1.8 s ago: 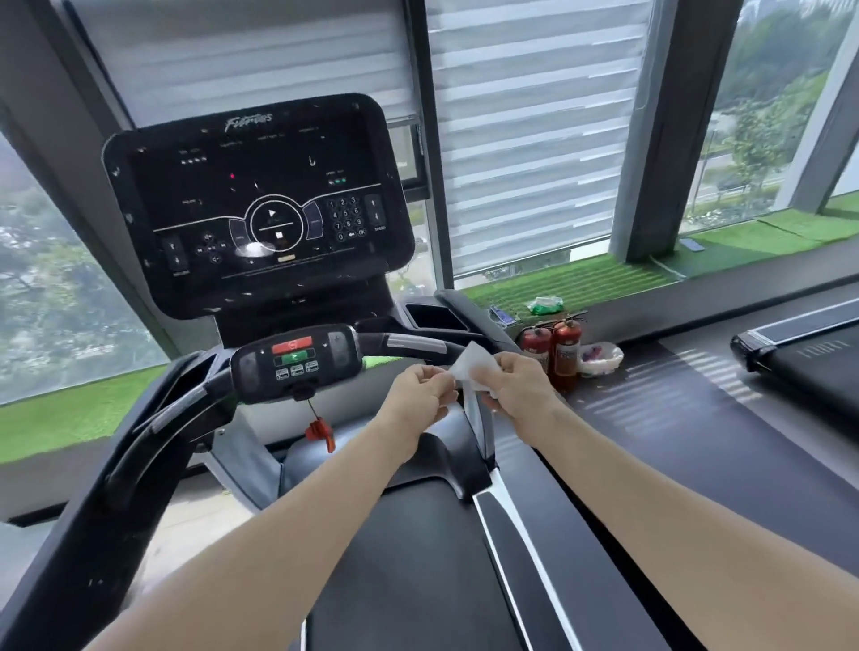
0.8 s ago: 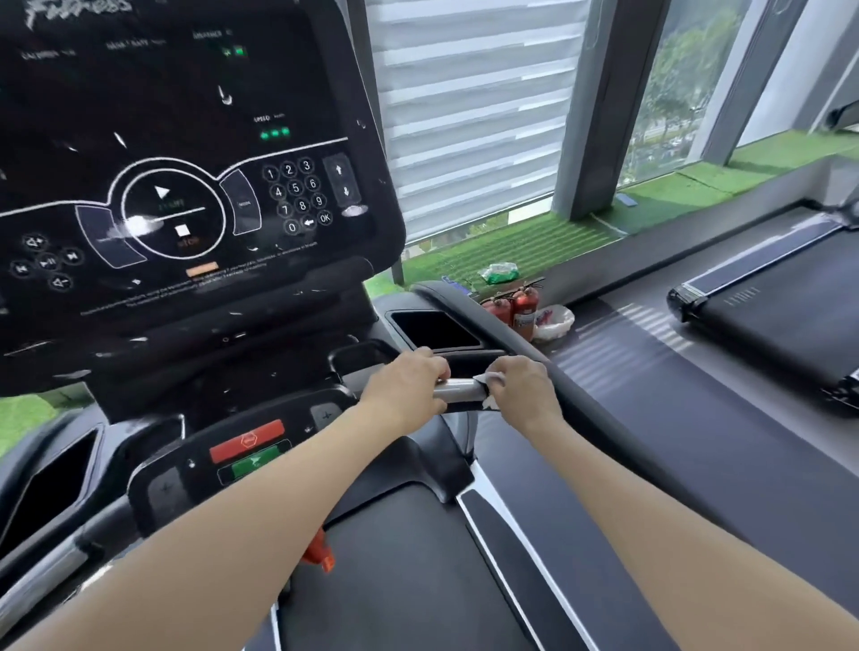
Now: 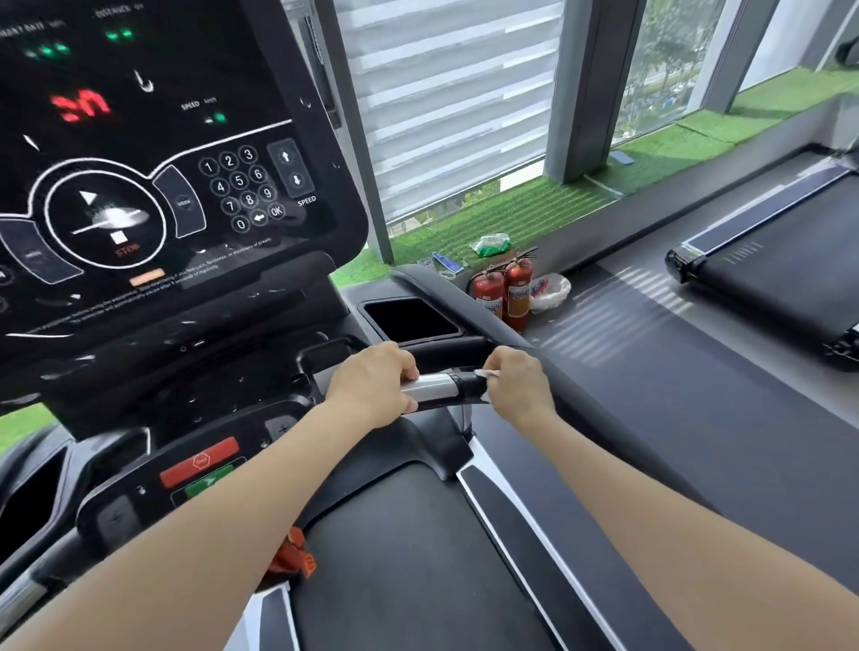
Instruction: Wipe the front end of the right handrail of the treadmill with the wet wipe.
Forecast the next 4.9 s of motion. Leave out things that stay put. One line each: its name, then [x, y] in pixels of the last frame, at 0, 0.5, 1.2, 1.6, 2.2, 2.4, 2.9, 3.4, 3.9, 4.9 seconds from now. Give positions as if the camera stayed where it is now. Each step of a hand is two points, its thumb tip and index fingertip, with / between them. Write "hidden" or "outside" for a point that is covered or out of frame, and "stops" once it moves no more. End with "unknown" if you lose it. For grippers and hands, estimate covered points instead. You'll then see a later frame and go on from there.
white wet wipe: [486, 376] [461, 372] [514, 382] [513, 383] [486, 385] [485, 386] [502, 378] [517, 390] [529, 397] [534, 413]
right hand: [501, 375]/[487, 371] [474, 374]/[458, 367] [511, 383]/[511, 381] [509, 386]/[509, 381] [489, 388]/[483, 379] [488, 388]/[482, 379] [518, 377]/[511, 370] [518, 390]/[521, 381] [538, 395]/[530, 401] [538, 420]/[529, 412]

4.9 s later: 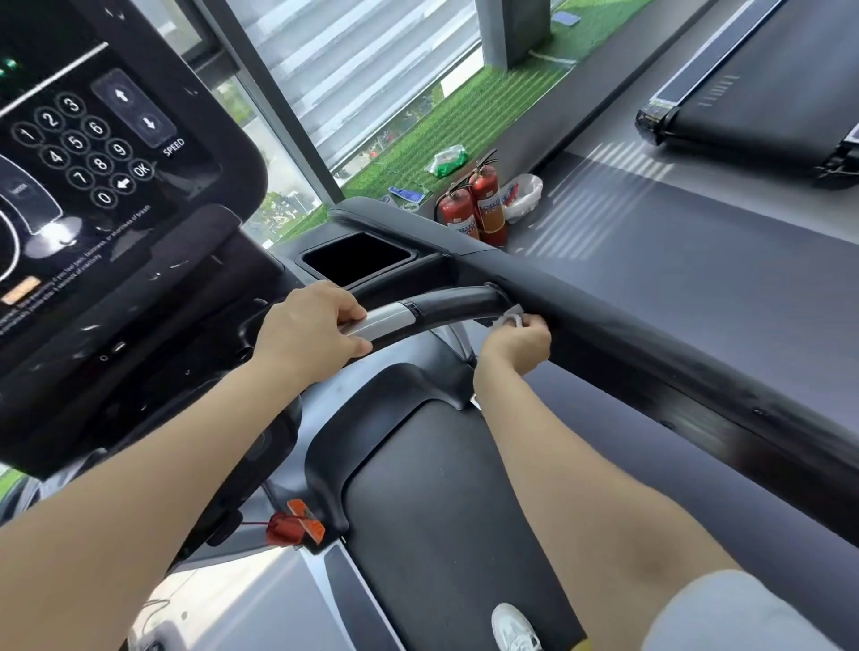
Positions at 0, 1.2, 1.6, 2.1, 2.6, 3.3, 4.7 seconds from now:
white wet wipe: [510, 318] [443, 299] [362, 316] [349, 320] [351, 308] [340, 315] [347, 332]
left hand: [372, 337]/[365, 310] [369, 334]/[363, 310] [315, 359]/[303, 325] [289, 371]/[276, 354] [287, 367]/[275, 347] stops
right hand: [516, 324]/[505, 319] [436, 288]/[437, 306] [372, 313]/[370, 316] [350, 321]/[356, 328] [366, 308]/[363, 322] [352, 312]/[350, 305] [357, 335]/[343, 335]

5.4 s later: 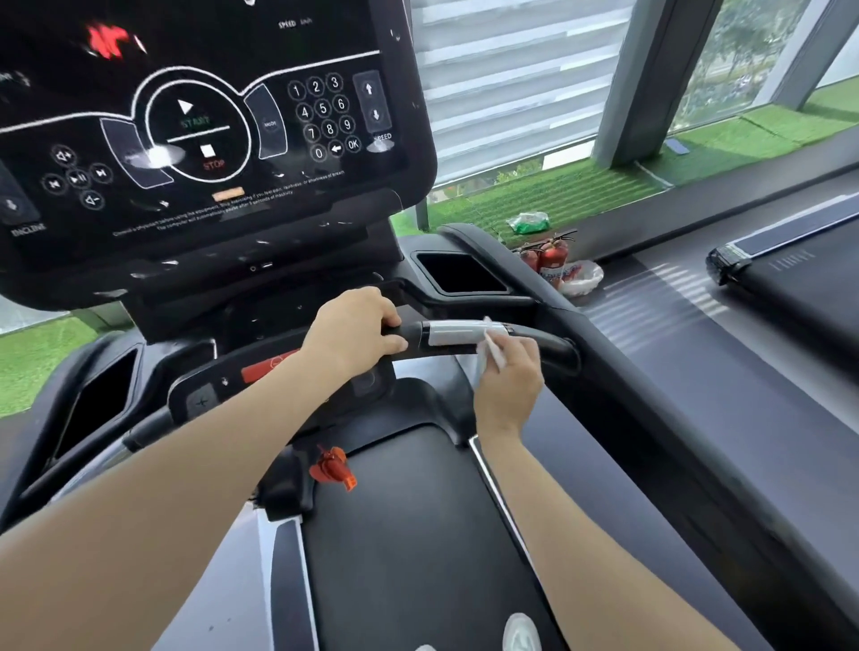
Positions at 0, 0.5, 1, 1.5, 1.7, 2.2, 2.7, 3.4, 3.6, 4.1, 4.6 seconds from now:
white wet wipe: [490, 350] [486, 328] [422, 314] [392, 321] [407, 334] [395, 342] [396, 344] [394, 344] [424, 348] [418, 353] [392, 326]
left hand: [407, 334]/[398, 313] [407, 333]/[398, 316] [373, 316]/[372, 316] [366, 312]/[373, 306] stops
right hand: [485, 347]/[485, 332] [490, 327]/[480, 329] [437, 313]/[429, 318] [412, 321]/[402, 329] [425, 336]/[415, 347] [397, 348]/[388, 361] [403, 352]/[389, 336] [398, 353]/[394, 358] [432, 350]/[420, 349] [424, 349]/[419, 354] [406, 329]/[398, 327]

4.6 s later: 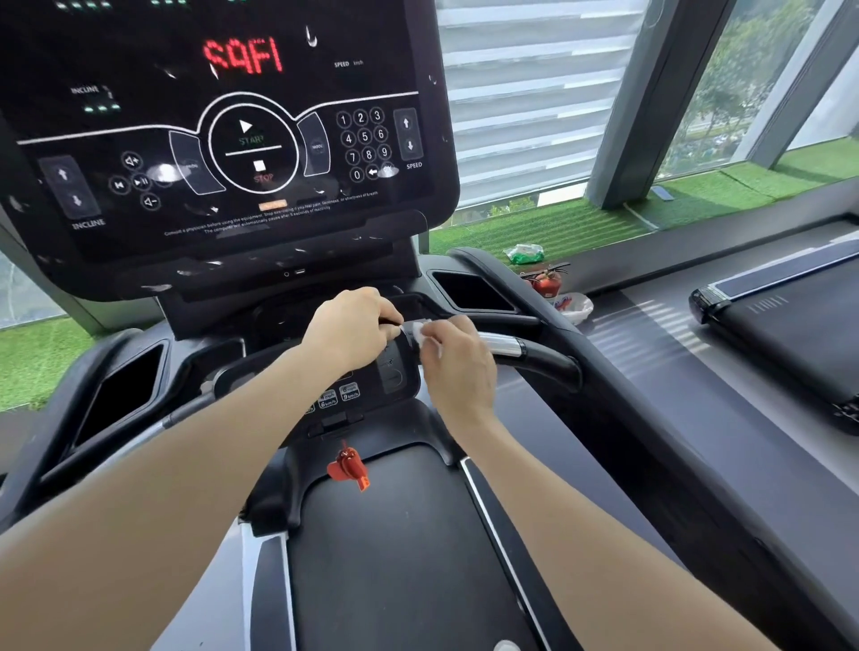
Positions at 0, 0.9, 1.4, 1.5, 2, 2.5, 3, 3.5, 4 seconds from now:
white wet wipe: [420, 332] [443, 335] [445, 337] [472, 340] [483, 335] [541, 346] [571, 361] [572, 384] [344, 404]
left hand: [396, 319]/[400, 312] [395, 318]/[401, 312] [396, 317]/[402, 313] [396, 317]/[402, 313] [399, 316]/[403, 316] [483, 330]/[486, 330] [538, 343]/[540, 339] [542, 359]/[548, 353] [332, 408]/[328, 402]
right hand: [433, 335]/[424, 333] [452, 332]/[446, 336] [453, 337]/[450, 345] [479, 334]/[475, 349] [491, 331]/[482, 343] [547, 340]/[538, 350] [579, 362]/[575, 358] [585, 378]/[579, 394] [351, 396]/[350, 394]

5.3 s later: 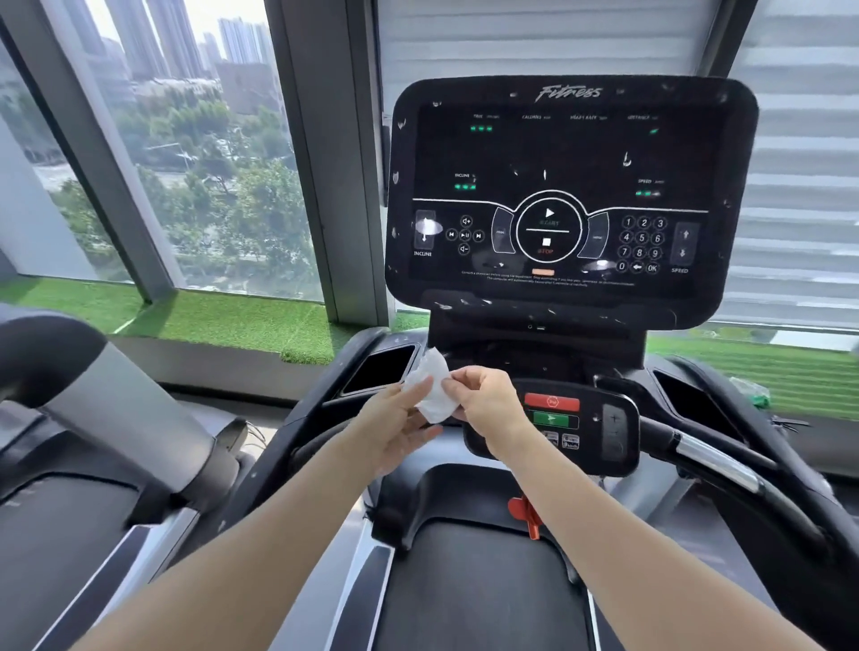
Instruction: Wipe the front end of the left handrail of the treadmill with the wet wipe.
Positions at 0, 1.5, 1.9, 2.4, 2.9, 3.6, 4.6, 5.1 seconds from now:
white wet wipe: [431, 385] [456, 407] [447, 423] [444, 433] [458, 408] [461, 408] [452, 425] [454, 414]
left hand: [434, 381]/[443, 386] [452, 387]/[459, 390] [448, 405]/[451, 411] [438, 429]/[445, 424] [450, 391]/[454, 396] [459, 391]/[462, 394] [445, 408]/[451, 415] [442, 410]/[450, 424]
right hand: [442, 383]/[438, 388] [485, 381]/[477, 377] [481, 393]/[475, 392] [479, 391]/[476, 390] [480, 394]/[476, 390] [475, 388]/[475, 388] [478, 395]/[478, 391] [483, 397]/[480, 394]

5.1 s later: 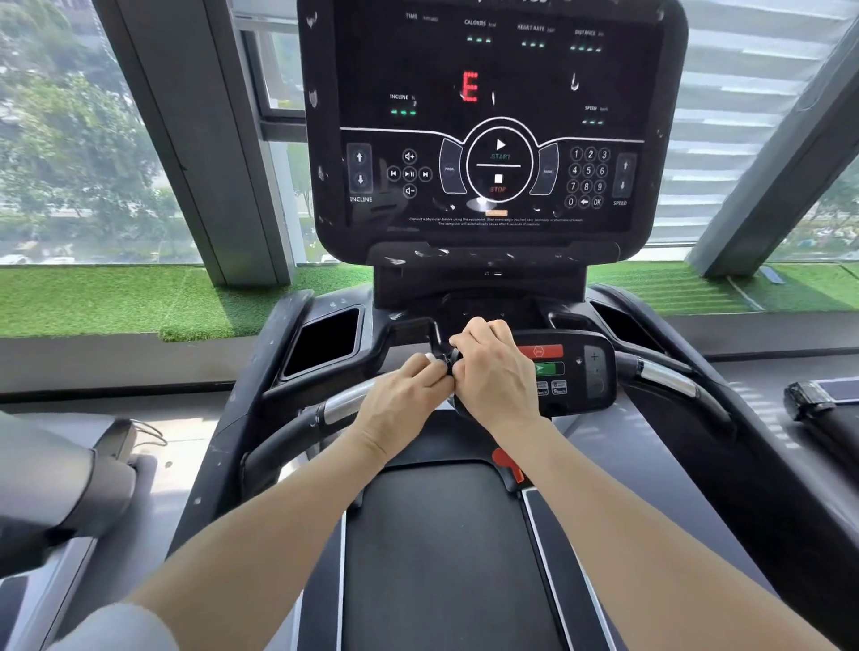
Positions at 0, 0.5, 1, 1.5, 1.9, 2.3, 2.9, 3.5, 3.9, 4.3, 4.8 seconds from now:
white wet wipe: [438, 382] [437, 371] [437, 360] [381, 372] [360, 409] [407, 397] [372, 418] [349, 424] [411, 374] [412, 373] [412, 363]
left hand: [428, 381]/[437, 393] [426, 392]/[433, 392] [434, 344]/[423, 354] [379, 366]/[376, 369] [357, 392]/[350, 398] [403, 383]/[396, 395] [351, 422]/[360, 416] [333, 422]/[337, 421] [406, 360]/[399, 372] [399, 355]/[401, 364] [408, 351]/[403, 360]
right hand: [468, 358]/[463, 355] [470, 360]/[464, 356] [469, 361]/[464, 356] [472, 362]/[462, 356] [454, 378]/[447, 368] [441, 380]/[429, 375] [444, 385]/[430, 378] [443, 391]/[428, 379] [439, 392]/[427, 372] stops

